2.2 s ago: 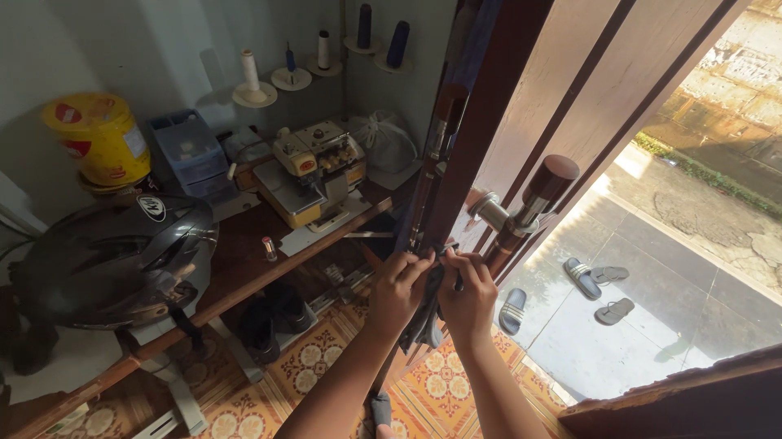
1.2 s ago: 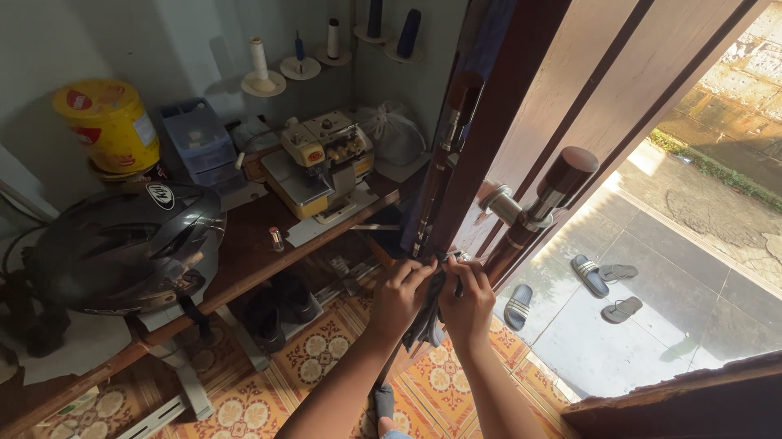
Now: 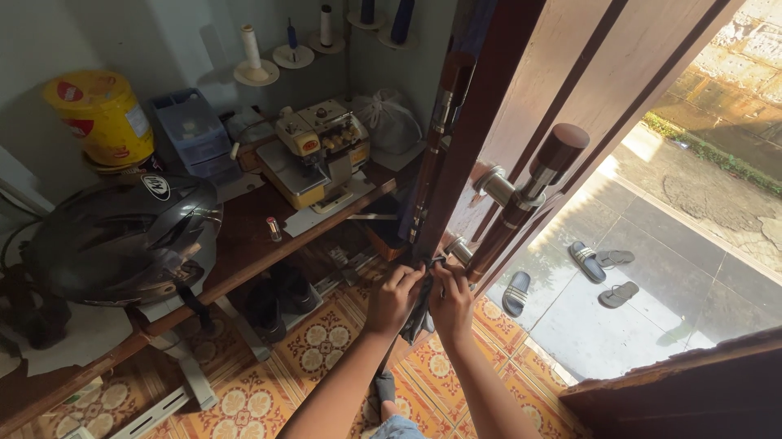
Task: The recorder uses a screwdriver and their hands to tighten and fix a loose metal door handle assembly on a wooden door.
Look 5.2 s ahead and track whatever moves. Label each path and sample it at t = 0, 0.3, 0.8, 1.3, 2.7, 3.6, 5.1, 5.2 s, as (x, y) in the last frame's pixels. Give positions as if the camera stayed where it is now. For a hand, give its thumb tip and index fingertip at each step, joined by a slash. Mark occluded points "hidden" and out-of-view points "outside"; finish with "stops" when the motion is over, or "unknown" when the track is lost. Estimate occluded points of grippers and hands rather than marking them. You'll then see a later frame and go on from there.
dark gray cloth: (419, 309) (419, 314) (419, 322) (430, 324) (480, 266) (473, 286) stops
reddish-brown wooden door with long handle: (546, 116) (546, 116) (546, 116) (546, 116) (595, 131) (561, 123) (573, 123) (573, 125)
left hand: (419, 279)/(421, 272) (423, 286)/(421, 283) (423, 294)/(420, 290) (419, 312)/(417, 303) (474, 252)/(431, 201) (457, 238)/(430, 217) (455, 237)/(428, 225) (456, 237)/(429, 224)
right hand: (439, 274)/(437, 263) (437, 285)/(436, 270) (435, 297)/(433, 279) (441, 313)/(434, 302) (484, 251)/(475, 247) (476, 255)/(474, 245) stops

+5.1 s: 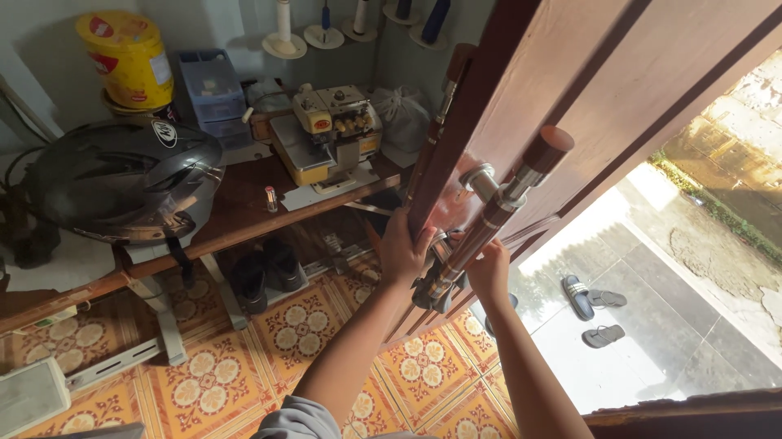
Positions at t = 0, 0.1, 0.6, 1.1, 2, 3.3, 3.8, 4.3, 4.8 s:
dark gray cloth: (440, 280) (443, 283) (458, 288) (462, 279) (457, 262) (437, 251) (436, 252) (432, 251) (444, 258)
left hand: (436, 227)/(414, 213) (437, 227)/(414, 212) (438, 229)/(414, 217) (445, 248)/(452, 233) (440, 254)/(448, 244) (420, 284)/(418, 284) (424, 284)/(422, 298) (426, 287)/(412, 282) (470, 309)/(436, 267)
right hand: (458, 252)/(454, 237) (459, 252)/(455, 235) (483, 233)/(479, 228) (465, 241)/(466, 237) (464, 279)/(477, 247) (481, 247)/(484, 242) (466, 242)/(469, 240) (471, 249)/(467, 241) (463, 250)/(463, 224)

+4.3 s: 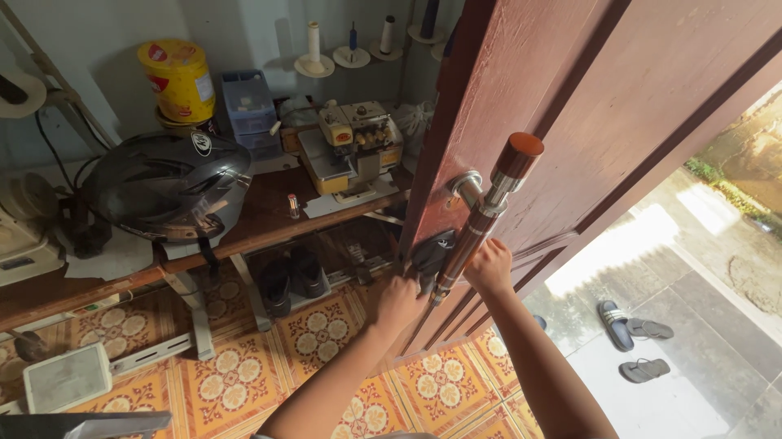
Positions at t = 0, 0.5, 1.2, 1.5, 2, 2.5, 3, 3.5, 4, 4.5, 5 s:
left hand: (426, 291)/(415, 286) (449, 306)/(420, 264) (419, 278)/(421, 259) (431, 276)/(425, 256) (418, 275)/(430, 251) (416, 276)/(432, 250) (419, 275)/(437, 248) (430, 273)/(439, 249) (434, 280)/(430, 267) (430, 283)/(430, 274) (434, 285)/(430, 282)
right hand: (467, 254)/(463, 246) (459, 254)/(458, 228) (470, 258)/(466, 250) (469, 260)/(469, 259) (465, 260)/(469, 259) (460, 258)/(466, 256) (453, 259)/(464, 251) (449, 260)/(458, 254) (448, 264)/(458, 256) (448, 269)/(460, 255) (461, 276)/(457, 260)

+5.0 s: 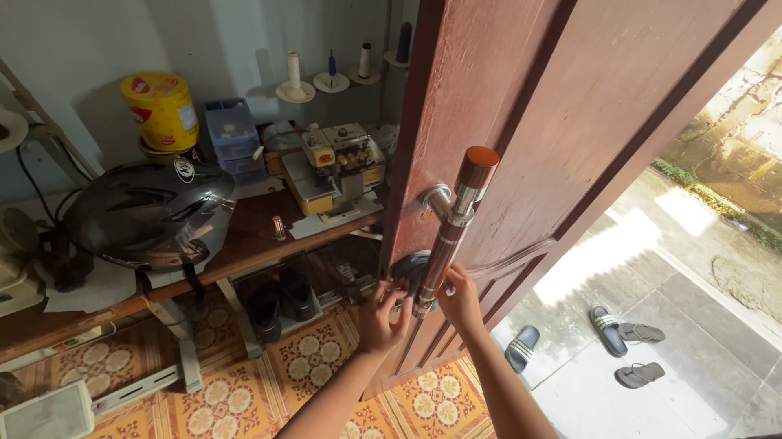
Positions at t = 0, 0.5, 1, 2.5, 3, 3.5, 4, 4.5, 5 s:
dark gray cloth: (412, 271) (409, 271) (408, 271) (419, 264) (424, 244) (446, 268) (443, 281) (448, 286) (488, 269)
left hand: (410, 294)/(405, 292) (411, 295)/(404, 292) (410, 293)/(403, 291) (408, 285)/(408, 266) (401, 268)/(408, 245) (401, 279)/(414, 262) (418, 262)/(419, 252) (419, 253)/(433, 234) (422, 252)/(436, 226)
right hand: (438, 286)/(433, 270) (436, 291)/(421, 276) (430, 284)/(419, 267) (445, 266)/(446, 255) (456, 242)/(454, 228) (459, 258)/(457, 240) (444, 269)/(450, 248) (454, 263)/(458, 247) (498, 251)/(503, 240)

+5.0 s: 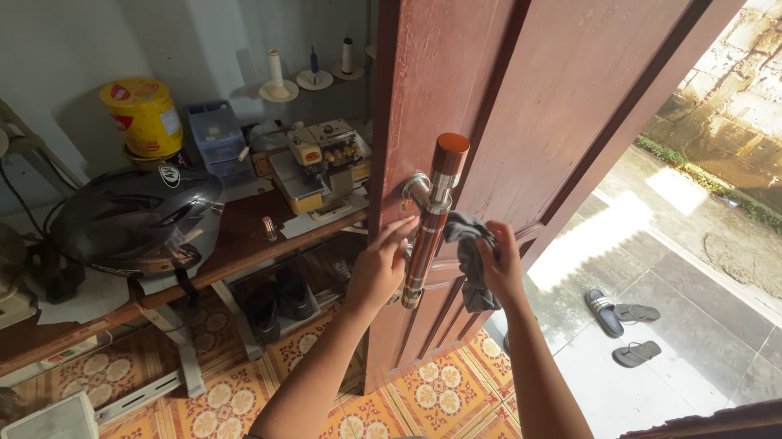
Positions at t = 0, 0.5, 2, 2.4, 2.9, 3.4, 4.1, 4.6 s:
dark gray cloth: (470, 256) (455, 269) (400, 261) (398, 262) (398, 261) (397, 259) (397, 268) (395, 268)
left hand: (402, 243)/(413, 216) (396, 264)/(414, 214) (391, 280)/(386, 277) (387, 280)/(383, 279) (389, 277)/(383, 276) (392, 276)/(383, 278) (389, 274)/(386, 272) (390, 276)/(382, 278)
right hand: (479, 238)/(484, 226) (443, 231)/(442, 218) (427, 265)/(419, 251) (421, 265)/(420, 251) (417, 268)/(413, 259) (411, 267)/(404, 254) (413, 263)/(406, 249) (411, 303)/(411, 287)

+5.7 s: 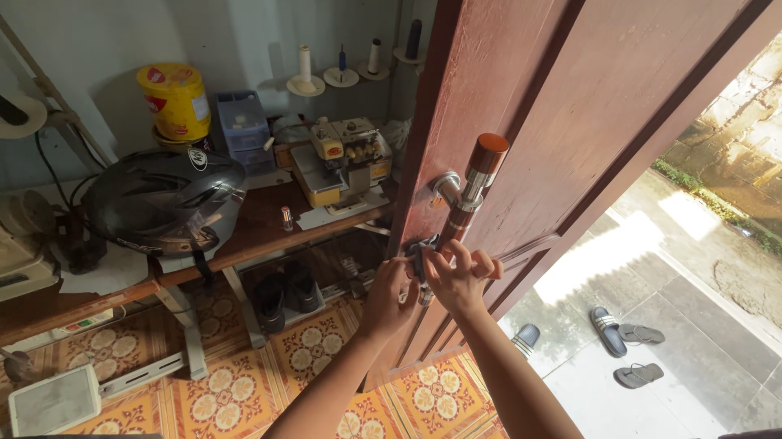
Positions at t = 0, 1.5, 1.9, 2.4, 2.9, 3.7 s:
left hand: (417, 281)/(414, 265) (418, 253)/(426, 244) (421, 249)/(426, 243) (395, 265)/(409, 244) (404, 262)/(413, 241) (406, 266)/(418, 238)
right hand: (430, 256)/(428, 255) (451, 252)/(446, 242) (448, 256)/(450, 247) (444, 256)/(446, 251) (435, 255)/(441, 253) (433, 254)/(438, 253)

